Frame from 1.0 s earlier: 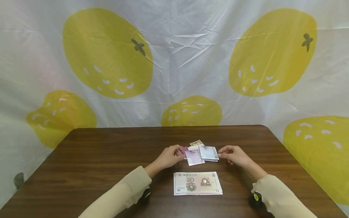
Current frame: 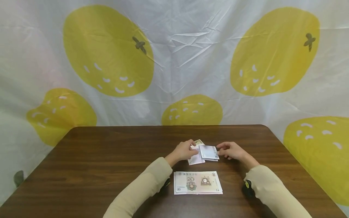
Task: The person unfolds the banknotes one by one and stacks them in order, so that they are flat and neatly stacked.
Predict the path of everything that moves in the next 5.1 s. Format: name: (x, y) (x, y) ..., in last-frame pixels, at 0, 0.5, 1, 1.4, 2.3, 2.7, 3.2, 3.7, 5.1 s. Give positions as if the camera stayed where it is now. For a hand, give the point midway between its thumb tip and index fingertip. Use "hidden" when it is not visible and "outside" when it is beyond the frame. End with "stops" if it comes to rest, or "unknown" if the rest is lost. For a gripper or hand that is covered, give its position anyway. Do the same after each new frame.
blue 10 banknote: (209, 152) (209, 152) (208, 154) (207, 156) (206, 145) (202, 141) (202, 141) (201, 142) (198, 151)
left hand: (197, 147) (201, 149) (201, 152) (199, 150) (196, 144) (193, 142) (195, 138) (193, 138) (186, 140)
right hand: (217, 148) (215, 149) (213, 149) (214, 150) (214, 143) (211, 141) (211, 140) (210, 139) (212, 144)

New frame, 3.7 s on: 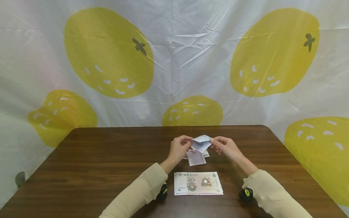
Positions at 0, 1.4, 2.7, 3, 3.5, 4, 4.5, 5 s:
blue 10 banknote: (201, 143) (198, 152) (201, 170) (201, 173) (200, 179) (199, 181) stops
left hand: (193, 139) (187, 141) (186, 158) (186, 161) (185, 166) (184, 169) stops
right hand: (210, 139) (212, 145) (214, 158) (213, 161) (212, 166) (211, 168) stops

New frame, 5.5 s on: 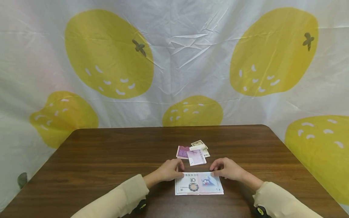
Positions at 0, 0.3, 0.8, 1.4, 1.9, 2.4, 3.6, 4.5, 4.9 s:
light purple 5 banknote: (196, 157) (196, 157) (196, 157) (196, 157) (196, 157) (197, 157) (196, 159) (197, 147) (197, 144)
left hand: (185, 169) (185, 162) (184, 155) (185, 150) (190, 152) (191, 153) (190, 151) (189, 143) (188, 142)
right hand: (211, 168) (211, 163) (213, 153) (212, 150) (207, 151) (203, 151) (203, 150) (205, 143) (206, 142)

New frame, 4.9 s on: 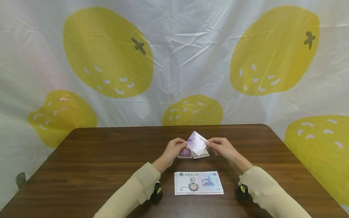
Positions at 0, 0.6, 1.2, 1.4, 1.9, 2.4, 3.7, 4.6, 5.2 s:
light purple 5 banknote: (197, 144) (198, 144) (199, 145) (199, 145) (193, 143) (194, 147) (201, 165) (201, 178) (199, 180)
left hand: (188, 142) (189, 141) (193, 145) (193, 144) (189, 145) (187, 143) (187, 156) (187, 167) (185, 169)
right hand: (206, 142) (206, 142) (207, 141) (207, 141) (207, 141) (209, 140) (213, 154) (213, 164) (213, 168)

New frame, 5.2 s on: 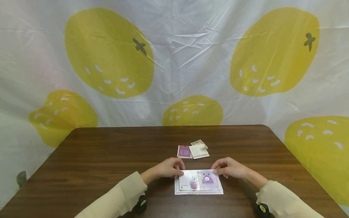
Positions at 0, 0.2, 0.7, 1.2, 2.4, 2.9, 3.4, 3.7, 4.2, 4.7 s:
left hand: (185, 169) (185, 170) (185, 170) (186, 166) (188, 147) (191, 145) (192, 147) stops
right hand: (213, 168) (213, 169) (213, 171) (213, 165) (214, 145) (210, 144) (207, 145) (206, 145) (205, 146) (205, 143)

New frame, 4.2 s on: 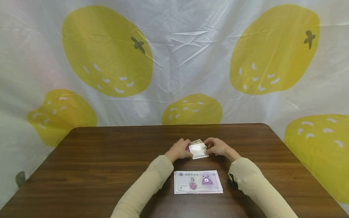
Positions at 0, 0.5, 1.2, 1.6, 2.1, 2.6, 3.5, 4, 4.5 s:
pale green 1 banknote: (198, 151) (201, 152) (200, 147) (199, 141) (200, 144) (201, 148) (200, 143) (202, 143) (195, 141)
right hand: (205, 145) (205, 142) (204, 138) (205, 139) (206, 141) (206, 141) (208, 140) stops

